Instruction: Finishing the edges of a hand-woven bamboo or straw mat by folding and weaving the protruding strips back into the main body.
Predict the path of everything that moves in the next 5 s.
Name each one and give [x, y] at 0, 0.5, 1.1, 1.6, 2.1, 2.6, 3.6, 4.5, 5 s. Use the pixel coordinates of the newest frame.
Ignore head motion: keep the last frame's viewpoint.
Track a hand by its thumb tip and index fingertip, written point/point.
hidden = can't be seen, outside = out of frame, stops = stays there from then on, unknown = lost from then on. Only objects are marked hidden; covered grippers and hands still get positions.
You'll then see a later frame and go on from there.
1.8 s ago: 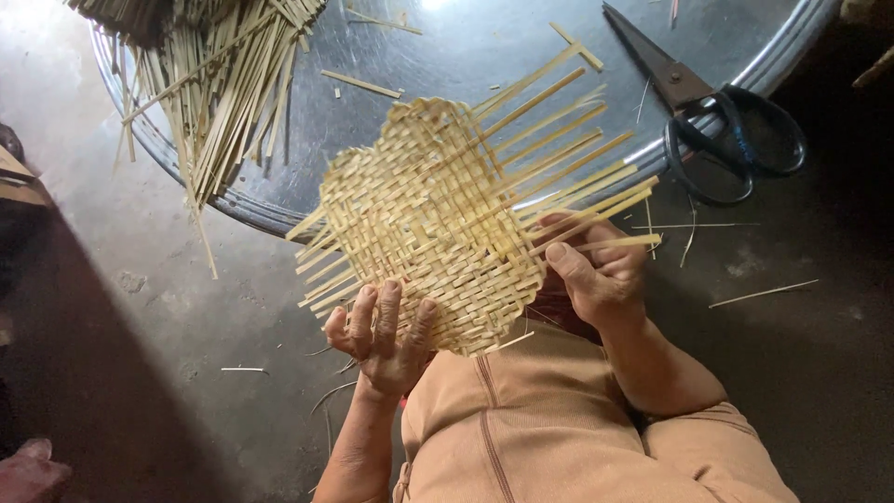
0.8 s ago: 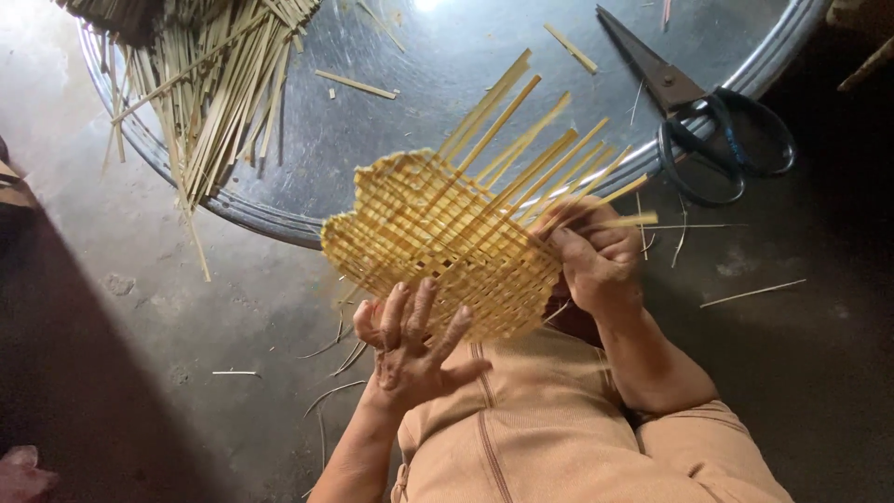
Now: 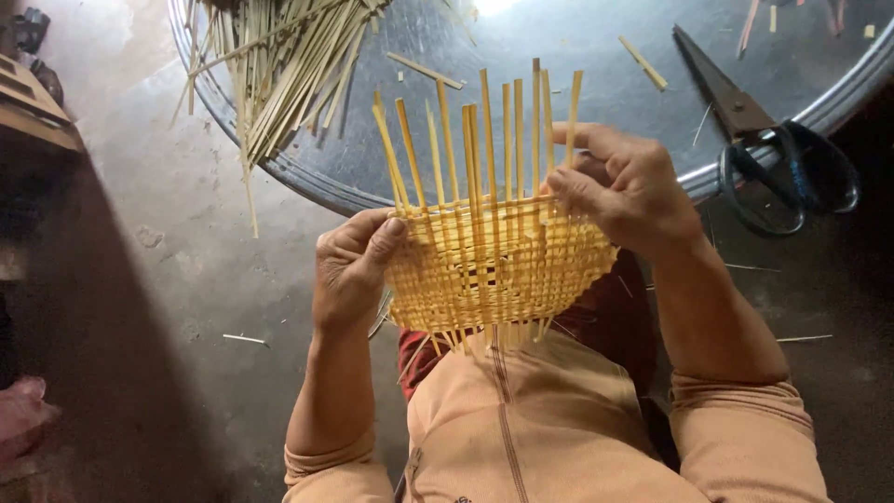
woven bamboo mat: [492, 263] [478, 266] [486, 279] [468, 295] [466, 307] [473, 317] [472, 316] [465, 301] [460, 304]
left hand: [406, 223]/[417, 219] [408, 254]/[410, 241] [417, 249]/[437, 257] [403, 269]/[425, 258] [403, 267]/[425, 252] [409, 294]/[431, 280] [392, 281]/[416, 258] [399, 258]/[407, 231] [395, 256]/[404, 220]
right hand: [559, 174]/[544, 131] [550, 211]/[541, 164] [560, 223]/[556, 169] [528, 233]/[521, 180] [516, 220]/[497, 193] [512, 231]/[493, 207] [513, 229]/[497, 207] [502, 219]/[493, 206] [427, 204]/[403, 179]

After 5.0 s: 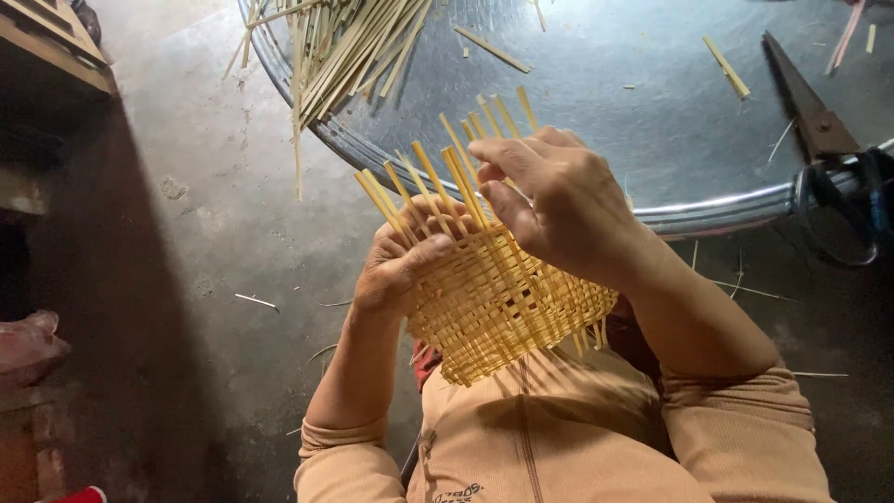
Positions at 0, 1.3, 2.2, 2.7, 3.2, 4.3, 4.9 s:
woven bamboo mat: [508, 293] [513, 294] [501, 243] stops
left hand: [447, 237]/[458, 200] [448, 223]/[462, 206] [459, 150]/[420, 74] [506, 180]/[485, 155] [501, 175]/[486, 164] [473, 190]/[470, 152] [464, 192]/[443, 164]
right hand: [489, 186]/[469, 158] [521, 237]/[519, 257] [529, 204]/[540, 159] [525, 192]/[544, 159] stops

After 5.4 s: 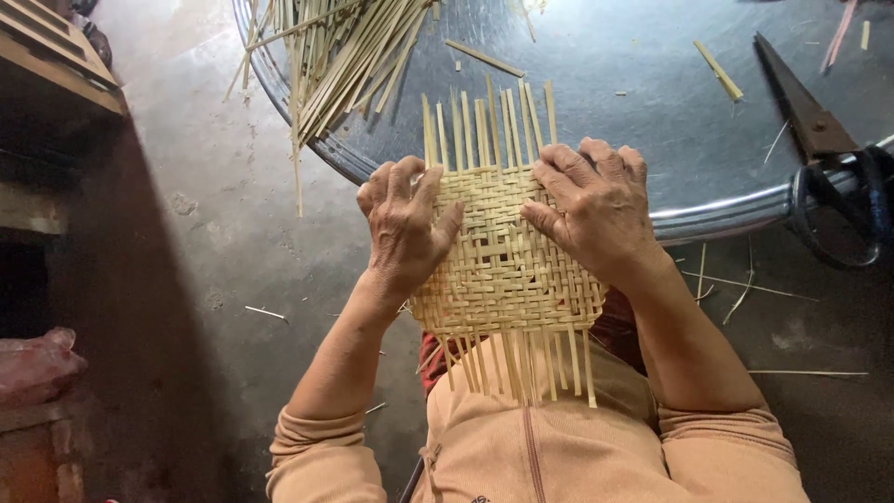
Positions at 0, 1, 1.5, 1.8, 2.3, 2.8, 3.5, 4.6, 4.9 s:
woven bamboo mat: [500, 249] [500, 250] [501, 250] [501, 250] [500, 249] [500, 250] [509, 248] [513, 256] [514, 270]
left hand: [457, 203]/[441, 173] [471, 161]/[469, 165] [464, 158]/[467, 162] [459, 157]/[467, 159] [462, 159]/[467, 159] [463, 157]/[467, 161] [466, 175]/[473, 178] [444, 198]/[448, 184] [441, 234]/[431, 182]
right hand: [520, 206]/[540, 170] [524, 202]/[540, 167] [525, 204]/[541, 166] [524, 204]/[541, 167] [524, 203]/[541, 166] [522, 204]/[539, 166] [560, 197]/[569, 139] [570, 241]/[573, 215] [592, 232]/[607, 181]

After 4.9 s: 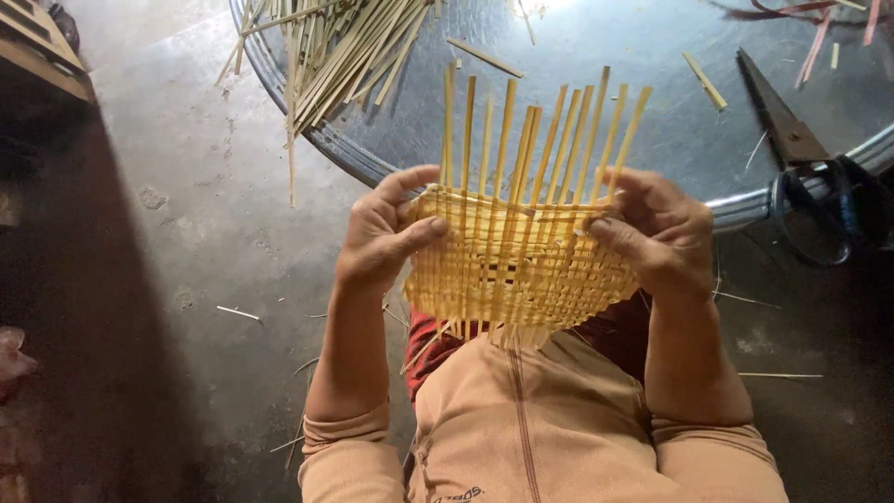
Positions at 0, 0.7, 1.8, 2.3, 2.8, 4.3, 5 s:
woven bamboo mat: [514, 260] [524, 251] [546, 271] [540, 285] [533, 288] [506, 278] [512, 289]
left hand: [444, 223]/[434, 173] [468, 217]/[468, 203] [535, 221]/[530, 214] [532, 222]/[532, 217] [526, 224]/[527, 221] [407, 189]/[420, 161] [532, 244]/[547, 243]
right hand: [591, 225]/[605, 176] [557, 149]/[555, 129] [555, 166]/[562, 130] [570, 202]/[565, 187] [582, 232]/[564, 240] [578, 227]/[564, 239] [558, 248]/[550, 261]

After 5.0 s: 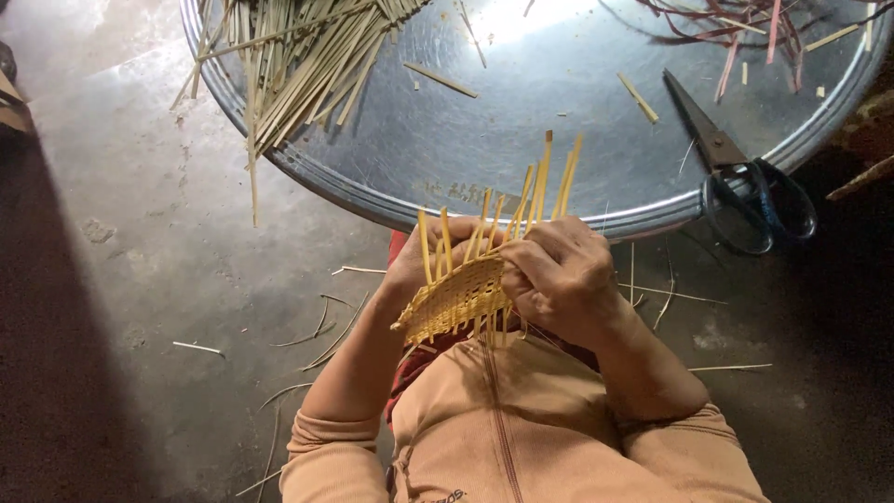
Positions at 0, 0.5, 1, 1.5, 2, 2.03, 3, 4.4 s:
woven bamboo mat: [475, 291] [474, 294] [489, 295] [490, 296] [489, 292] [488, 292] [484, 301] [480, 324]
left hand: [492, 248]/[506, 246] [439, 265]/[480, 253] [447, 280]/[460, 266] [458, 270]/[468, 254] [444, 260]/[456, 243] [445, 259]/[457, 243] [461, 271]/[476, 251] [483, 292]/[476, 302]
right hand: [515, 248]/[508, 260] [509, 253]/[501, 256] [504, 271]/[502, 264] [504, 276]/[508, 268] [500, 271]/[504, 270] [500, 272]/[505, 271] [509, 279]/[513, 283] [504, 294]/[509, 292]

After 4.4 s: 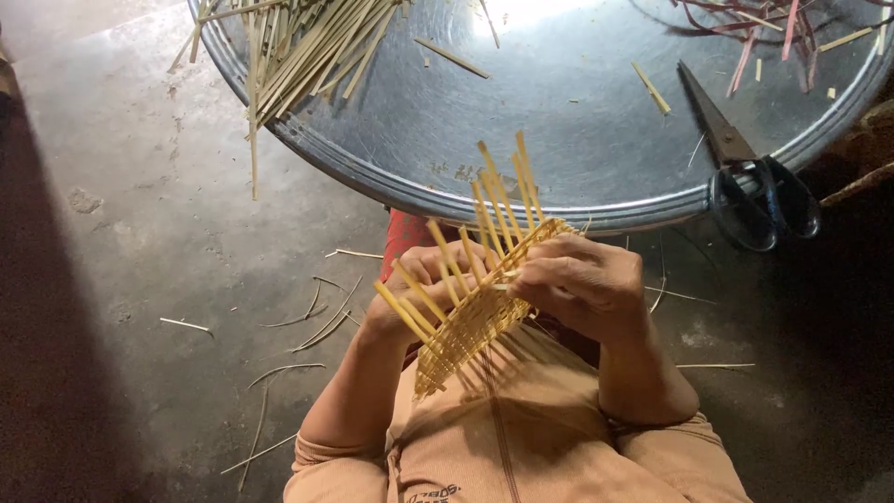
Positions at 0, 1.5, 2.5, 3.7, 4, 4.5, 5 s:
woven bamboo mat: [486, 310] [467, 297] [493, 258] [495, 260] [495, 262] [487, 269] [483, 278]
left hand: [491, 278]/[483, 288] [440, 183]/[443, 183] [443, 207]/[449, 158] [459, 208]/[462, 199] [465, 213]/[462, 210] [469, 212]/[467, 212] [469, 213]/[471, 216]
right hand: [512, 282]/[518, 279] [527, 248]/[533, 252] [522, 201]/[495, 194] [491, 165]/[479, 156] [462, 167]/[469, 158] [477, 174]/[471, 158] [513, 205]/[497, 212]

